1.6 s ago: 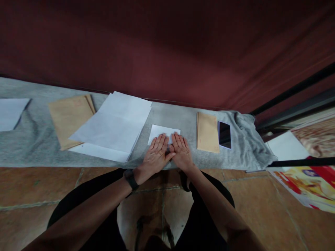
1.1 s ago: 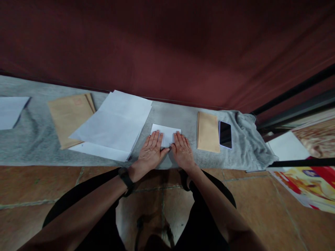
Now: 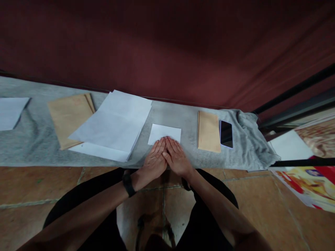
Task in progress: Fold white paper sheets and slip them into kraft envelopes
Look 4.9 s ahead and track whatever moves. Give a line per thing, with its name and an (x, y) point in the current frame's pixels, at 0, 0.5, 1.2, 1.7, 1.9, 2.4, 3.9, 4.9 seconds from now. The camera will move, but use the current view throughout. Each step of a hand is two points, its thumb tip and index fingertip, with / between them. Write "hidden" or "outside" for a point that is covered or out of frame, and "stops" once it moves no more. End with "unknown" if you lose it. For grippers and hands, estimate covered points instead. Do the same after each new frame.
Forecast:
left hand: (165, 156)/(169, 142) (165, 155)/(168, 142) (165, 151)/(165, 137) (162, 145)/(159, 132) (163, 145)/(162, 133) (164, 149)/(166, 137) (166, 147)/(169, 134) (164, 142)/(166, 131)
right hand: (164, 153)/(165, 139) (165, 153)/(168, 140) (170, 149)/(173, 137) (173, 146)/(179, 135) (169, 148)/(172, 136) (164, 153)/(168, 140) (169, 147)/(171, 135) (167, 143)/(171, 133)

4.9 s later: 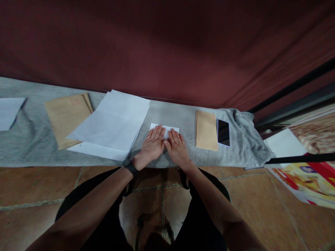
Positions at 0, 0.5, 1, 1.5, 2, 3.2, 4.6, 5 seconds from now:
left hand: (163, 142)/(164, 130) (162, 138)/(159, 127) (160, 135)/(156, 125) (165, 141)/(167, 131) (164, 140)/(166, 130) (163, 137)/(159, 126) (166, 140)/(168, 129) (165, 139)/(168, 129)
right hand: (165, 142)/(169, 132) (167, 141)/(174, 131) (169, 141)/(177, 131) (167, 140)/(168, 131) (165, 138)/(168, 129) (167, 137)/(173, 129) (166, 137)/(168, 129) (165, 137)/(168, 129)

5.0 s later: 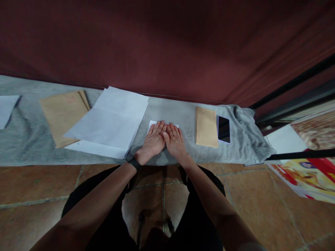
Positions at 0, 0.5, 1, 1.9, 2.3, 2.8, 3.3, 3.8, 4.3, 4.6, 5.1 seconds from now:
left hand: (164, 137)/(167, 126) (164, 134)/(165, 124) (163, 133)/(162, 123) (162, 132)/(157, 121) (163, 132)/(156, 121) (162, 132)/(155, 120) (163, 132)/(156, 120) (164, 133)/(160, 122) (163, 135)/(164, 124) (163, 134)/(160, 124) (164, 134)/(161, 123)
right hand: (165, 134)/(167, 126) (164, 133)/(167, 125) (167, 132)/(171, 124) (168, 134)/(175, 125) (168, 134)/(175, 124) (168, 134)/(175, 125) (168, 135)/(176, 125) (167, 134)/(172, 124) (165, 136)/(169, 126) (167, 135)/(173, 125) (172, 135)/(177, 125)

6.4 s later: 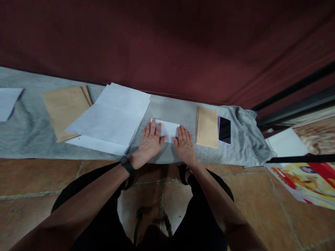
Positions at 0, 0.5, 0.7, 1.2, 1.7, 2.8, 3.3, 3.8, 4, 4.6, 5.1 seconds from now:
folded white paper sheet: (164, 131) (164, 128) (166, 123) (176, 124) (171, 130) (168, 133) stops
kraft envelope: (66, 112) (66, 112) (66, 112) (66, 112) (66, 112) (66, 112) (64, 111) outside (50, 63) (149, 113) (164, 116)
right hand: (174, 139)/(178, 129) (165, 142)/(171, 130) (172, 135)/(172, 126) (183, 126)/(178, 126) (181, 135)/(180, 133) (169, 136)/(175, 125) (169, 136)/(174, 126) (169, 135)/(171, 126) (162, 132)/(162, 125) (168, 128)/(166, 128) (182, 123)/(182, 127)

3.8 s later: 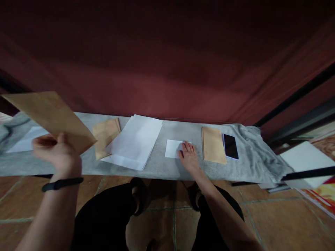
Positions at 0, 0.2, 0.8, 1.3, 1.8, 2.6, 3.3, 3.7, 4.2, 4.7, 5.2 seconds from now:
folded white paper sheet: (178, 149) (178, 149) (178, 149) (178, 149) (178, 149) (178, 149) (178, 149) (180, 147) (185, 139) (177, 144) (177, 145)
kraft envelope: (55, 120) (112, 110) (163, 134) (175, 136) (171, 152) (172, 151) (153, 142) (149, 143) (151, 144) (160, 146) (161, 148)
left hand: (74, 135)/(59, 141) (122, 129)/(114, 134) (164, 144)/(158, 143) (176, 157)/(174, 152) (173, 165)/(180, 144) (176, 162)/(181, 143) (159, 151)/(159, 131) (154, 153)/(154, 133) (156, 155)/(157, 133) (162, 156)/(166, 136) (166, 158)/(171, 137)
right hand: (179, 151)/(181, 144) (174, 149)/(173, 143) (178, 144)/(177, 145) (189, 140)/(190, 144) (187, 150)/(187, 151) (190, 149)/(187, 151) (185, 152)/(192, 148) (189, 148)/(193, 150) (194, 142)/(195, 145) (186, 146)/(185, 149) (185, 144)/(183, 148)

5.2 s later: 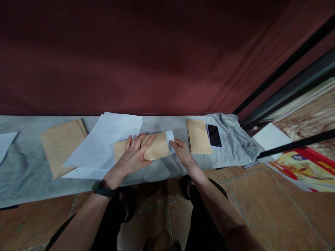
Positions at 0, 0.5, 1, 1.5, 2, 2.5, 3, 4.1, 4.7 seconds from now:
kraft envelope: (142, 149) (145, 148) (147, 149) (150, 145) (160, 133) (157, 138) stops
left hand: (150, 159)/(153, 136) (153, 159)/(154, 136) (154, 160)/(157, 138) (156, 157)/(158, 137) (162, 149)/(153, 137) (150, 153)/(152, 142) (162, 139)/(163, 131) (168, 161)/(168, 148) (159, 156)/(166, 149)
right hand: (170, 141)/(168, 146) (173, 139)/(171, 143) (166, 147)/(166, 151) (170, 145)/(171, 144) (169, 150)/(169, 146) (168, 152)/(163, 146) (165, 154)/(160, 147) (168, 149)/(163, 144) (166, 143)/(162, 137)

